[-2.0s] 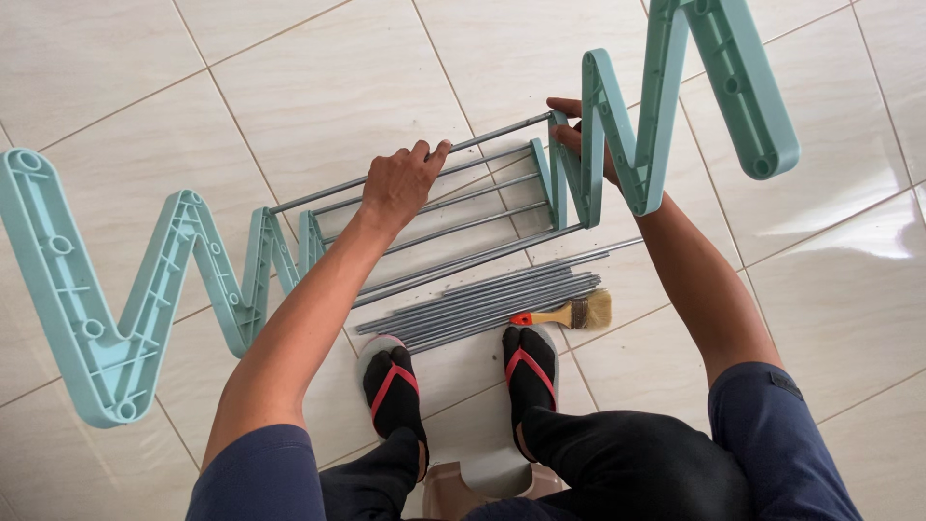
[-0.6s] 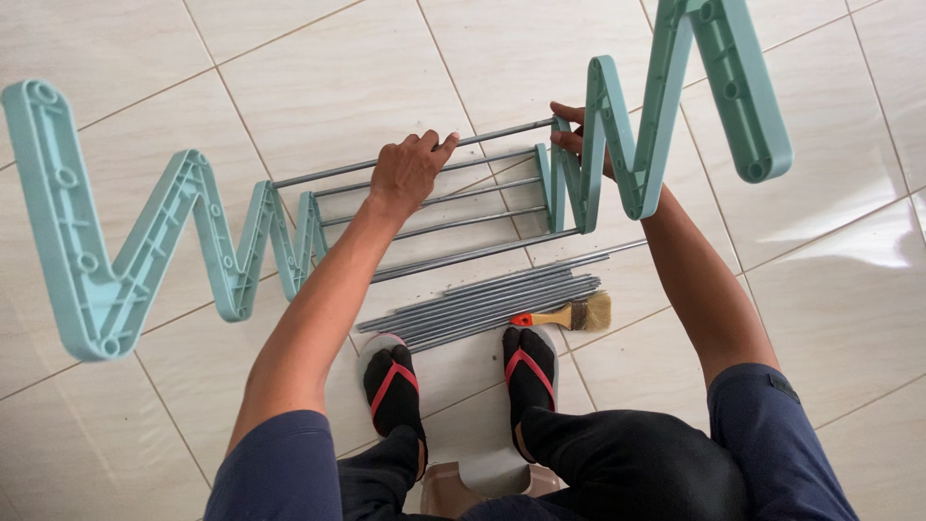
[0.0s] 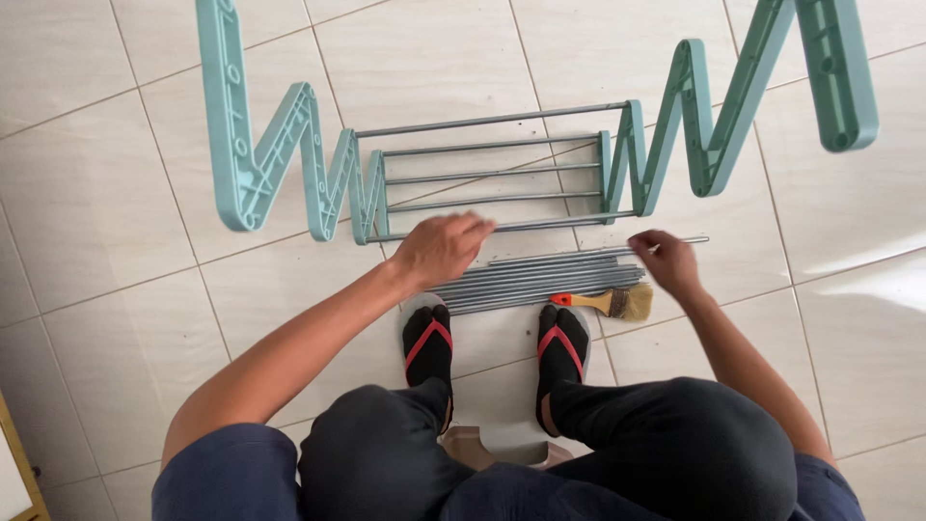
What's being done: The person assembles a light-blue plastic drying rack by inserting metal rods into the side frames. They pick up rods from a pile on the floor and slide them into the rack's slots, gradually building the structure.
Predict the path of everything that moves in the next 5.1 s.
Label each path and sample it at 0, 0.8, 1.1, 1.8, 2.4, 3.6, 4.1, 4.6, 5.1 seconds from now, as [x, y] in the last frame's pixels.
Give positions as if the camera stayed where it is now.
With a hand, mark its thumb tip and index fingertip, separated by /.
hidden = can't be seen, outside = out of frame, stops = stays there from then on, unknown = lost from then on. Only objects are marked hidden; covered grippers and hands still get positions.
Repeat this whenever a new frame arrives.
gray metal rod: hidden hidden hidden [531, 289] [545, 214] [513, 199] [514, 195] stops
left hand: [474, 242]/[487, 225] [456, 280]/[459, 276] [456, 282]/[455, 275] [471, 296]/[469, 286] [369, 224]/[352, 205] stops
right hand: [632, 241]/[634, 240] [554, 277]/[552, 270] [554, 279]/[550, 270] [527, 291]/[511, 278] [510, 215]/[499, 203] [485, 203]/[470, 196] [482, 198]/[468, 192] [475, 202]/[467, 191] [481, 193]/[463, 188]

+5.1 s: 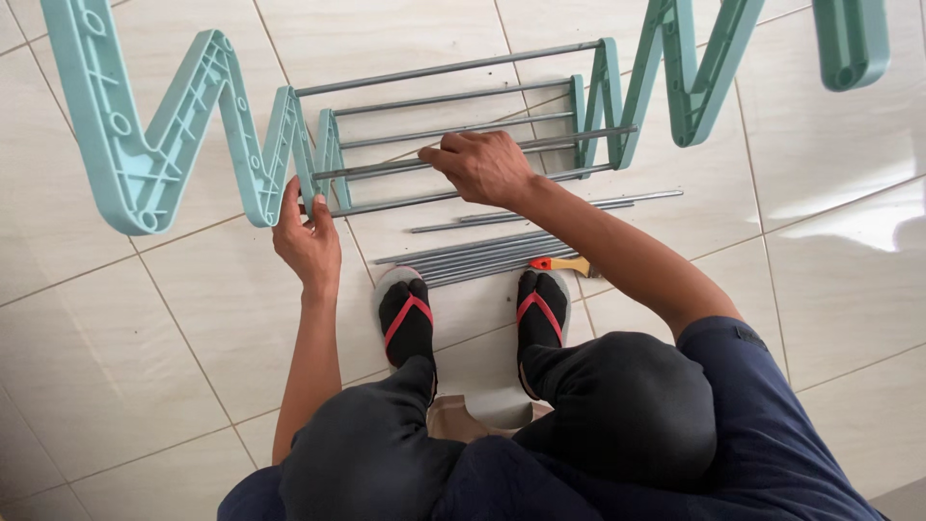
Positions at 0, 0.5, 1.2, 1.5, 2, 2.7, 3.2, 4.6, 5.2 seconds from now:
light-blue zigzag drying rack: [454, 130] [453, 130] [445, 151] [440, 152] [446, 150] [438, 142] [429, 138] [439, 137] [449, 137]
gray metal rod: [475, 153] [475, 152] [476, 167] [483, 166] [453, 196] [471, 125] [459, 141] [453, 153] [457, 158]
left hand: [320, 197]/[297, 177] [319, 194]/[297, 174] [320, 222]/[319, 180] [314, 223]/[308, 187] [313, 217]/[306, 190] [307, 198]/[295, 185] [304, 195]/[290, 187] [305, 195]/[294, 183] [416, 191]/[416, 166]
right hand: [444, 159]/[424, 153] [439, 161]/[421, 150] [441, 175]/[421, 165] [447, 177]/[433, 165] [439, 211]/[425, 208] [447, 139]/[419, 130] [434, 153]/[413, 144] [424, 164]/[415, 154] [587, 180]/[593, 182]

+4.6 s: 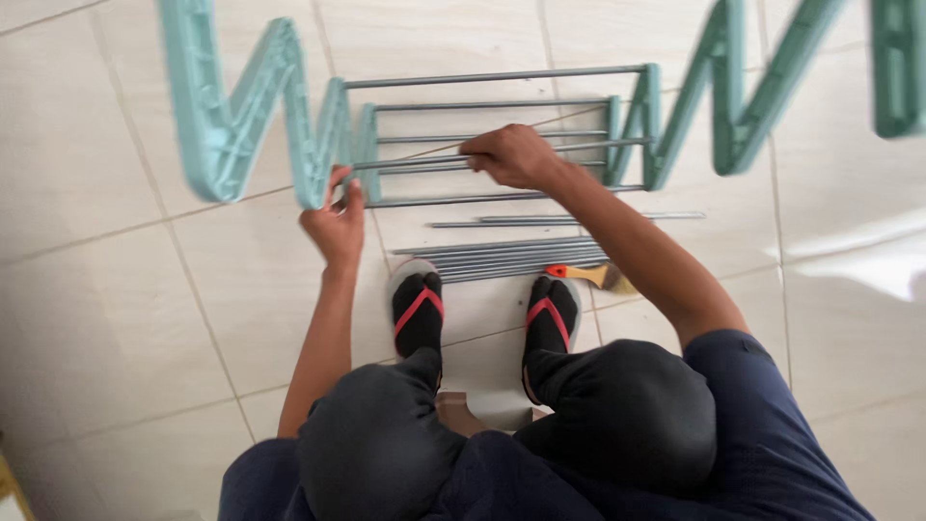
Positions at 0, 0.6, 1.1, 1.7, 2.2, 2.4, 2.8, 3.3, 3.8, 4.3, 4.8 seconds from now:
left hand: [354, 180]/[345, 167] [465, 185]/[469, 161] [477, 165]/[494, 152] [476, 166]/[493, 153] [472, 163]/[491, 149] [470, 164]/[488, 146] [469, 166]/[484, 151] [442, 183]/[447, 165] [358, 188]/[336, 165] [357, 185]/[336, 165] [418, 199]/[410, 183]
right hand: [471, 161]/[462, 151] [631, 191]/[637, 194] [654, 149]/[663, 128] [649, 153]/[664, 126] [652, 153]/[663, 129] [651, 151]/[663, 130] [650, 148]/[662, 131] [642, 170]/[677, 160] [479, 166]/[482, 156] [477, 166]/[482, 158] [559, 200]/[558, 197]

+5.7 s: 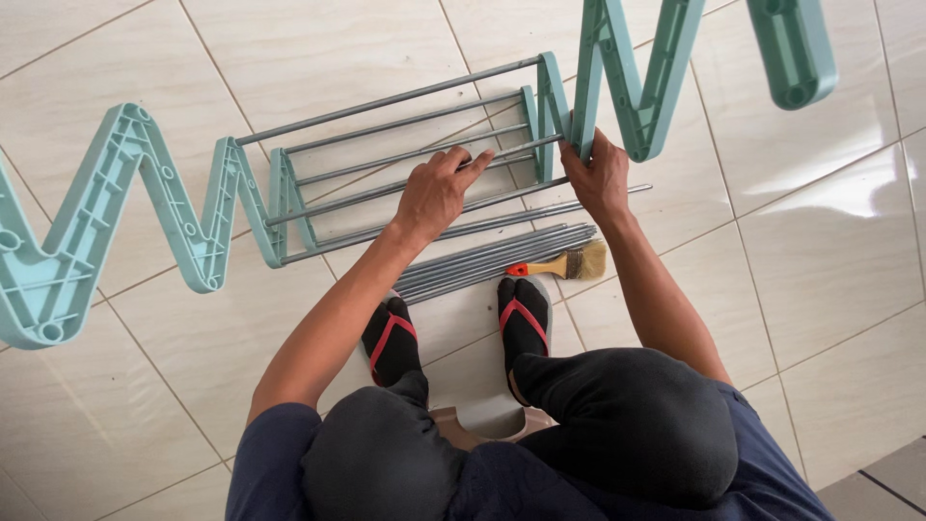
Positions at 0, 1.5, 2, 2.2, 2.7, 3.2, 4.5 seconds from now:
light-blue zigzag drying rack: [411, 155] [408, 156] [405, 158] [391, 175] [400, 165] stops
gray metal rod: [414, 181] [414, 184] [410, 184] [397, 198] [415, 181] [430, 180] [443, 174]
left hand: [458, 177]/[492, 150] [459, 179]/[492, 157] [463, 183]/[481, 161] [402, 230]/[405, 209] [274, 236]/[255, 213] stops
right hand: [566, 141]/[569, 122] [566, 148]/[573, 149] [555, 156]/[575, 137] [550, 192]/[575, 183] [325, 230]/[310, 209] [307, 223]/[307, 214] [303, 227]/[314, 221]

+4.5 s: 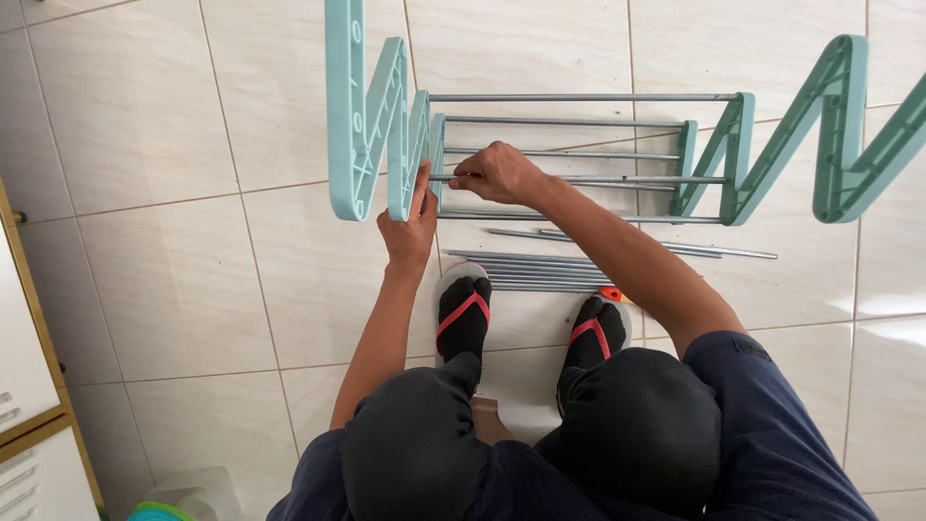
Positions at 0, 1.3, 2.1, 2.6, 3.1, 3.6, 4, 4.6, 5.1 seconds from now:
light-blue zigzag drying rack: [564, 155] [580, 154] [566, 191] [566, 191] [566, 191] [566, 191] [566, 191] [566, 191] [575, 179]
gray metal rod: hidden hidden hidden hidden [571, 283] [632, 305] [658, 289] [627, 167] [615, 134]
left hand: [426, 188]/[425, 158] [433, 174]/[423, 162] [448, 244]/[435, 228] [494, 282]/[495, 266] [502, 296]/[507, 274] [500, 301]/[501, 287] [500, 235]/[498, 198] [477, 203]/[477, 177] [464, 199]/[463, 186]
right hand: [454, 184]/[462, 183] [747, 197]/[734, 193] [637, 283]/[637, 256] [604, 282]/[601, 259] [585, 298]/[585, 290] [625, 311]/[627, 297] [626, 280]/[612, 253] [562, 185]/[570, 178] [540, 169]/[537, 153]

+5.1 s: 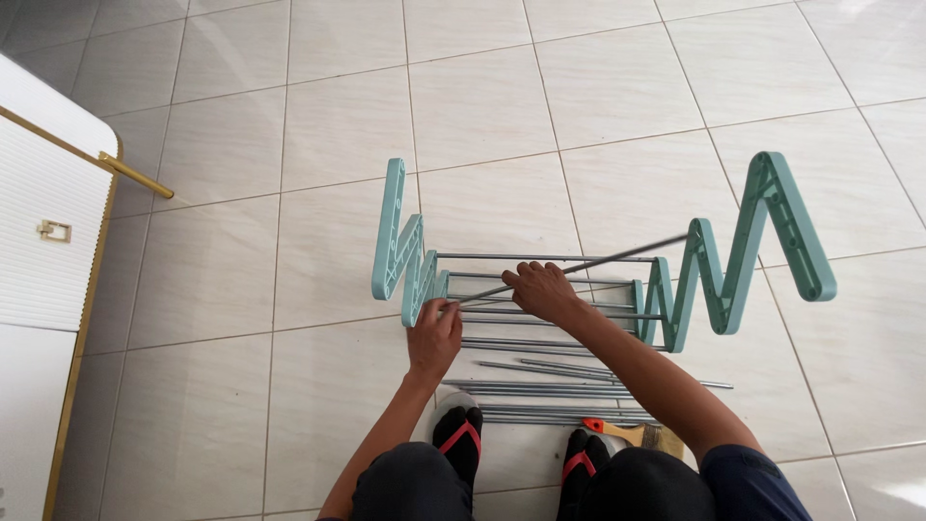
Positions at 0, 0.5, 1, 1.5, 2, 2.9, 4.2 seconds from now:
gray metal rod: [567, 271] [573, 292] [577, 294] [570, 293] [565, 288] [563, 283] [561, 281]
left hand: [458, 315]/[457, 306] [448, 308]/[442, 282] [442, 294]/[444, 277] [442, 294]/[439, 285] [440, 290]/[436, 294] [438, 296]/[433, 299] [448, 295]/[443, 301]
right hand: [517, 297]/[514, 286] [496, 307]/[499, 299] [489, 296]/[473, 283] [472, 283]/[473, 277] [468, 279]/[470, 275] [463, 283]/[468, 278] [474, 285]/[474, 278]

